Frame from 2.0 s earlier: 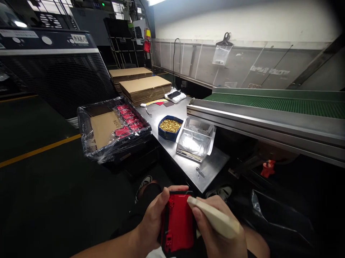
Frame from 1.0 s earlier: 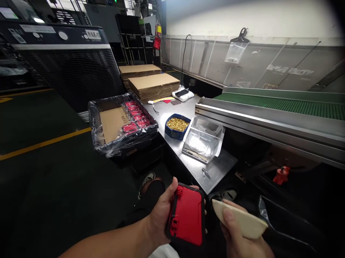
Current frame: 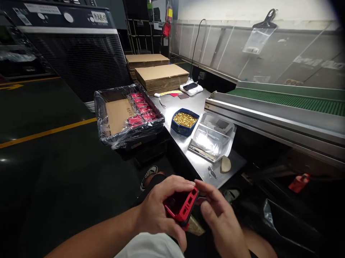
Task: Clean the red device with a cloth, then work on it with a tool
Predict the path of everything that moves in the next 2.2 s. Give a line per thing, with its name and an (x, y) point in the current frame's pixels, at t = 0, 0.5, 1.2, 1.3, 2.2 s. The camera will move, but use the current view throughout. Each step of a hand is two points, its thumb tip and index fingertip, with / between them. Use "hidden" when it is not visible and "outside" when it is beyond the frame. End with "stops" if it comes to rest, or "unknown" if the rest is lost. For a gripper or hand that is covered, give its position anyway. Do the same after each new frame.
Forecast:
red and black device: (182, 206) (184, 219) (181, 229) (180, 219) (180, 219)
small metal clipper tool: (211, 172) (211, 172) (211, 172) (214, 174) (211, 192)
left hand: outside/(194, 189) outside/(197, 196) outside/(190, 198) outside/(186, 191) outside/(190, 195)
right hand: (204, 197)/(201, 179) (195, 245)/(197, 193) (208, 178)/(207, 174) (208, 175)/(212, 171) (215, 189)/(215, 187)

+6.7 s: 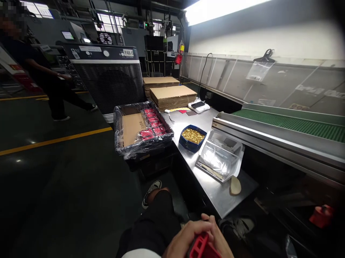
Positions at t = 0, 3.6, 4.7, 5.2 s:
red and black device: (202, 248) (212, 256) (210, 246) outside
small metal clipper tool: hidden (231, 228) (236, 228) (259, 239)
left hand: outside/(209, 228) outside/(210, 224) outside/(200, 242) unknown
right hand: (214, 215)/(205, 210) (239, 227)/(222, 226) (244, 229)/(223, 228) (275, 247)/(242, 245)

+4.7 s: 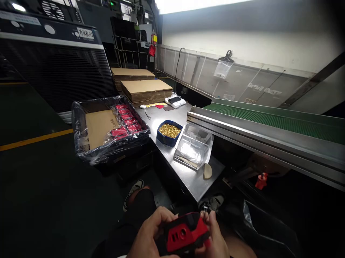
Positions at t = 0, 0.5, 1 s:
red and black device: (184, 234) (194, 241) (195, 246)
small metal clipper tool: (206, 209) (222, 213) (212, 211)
right hand: (213, 208)/(196, 213) (232, 217)/(210, 223) (221, 213)/(204, 222)

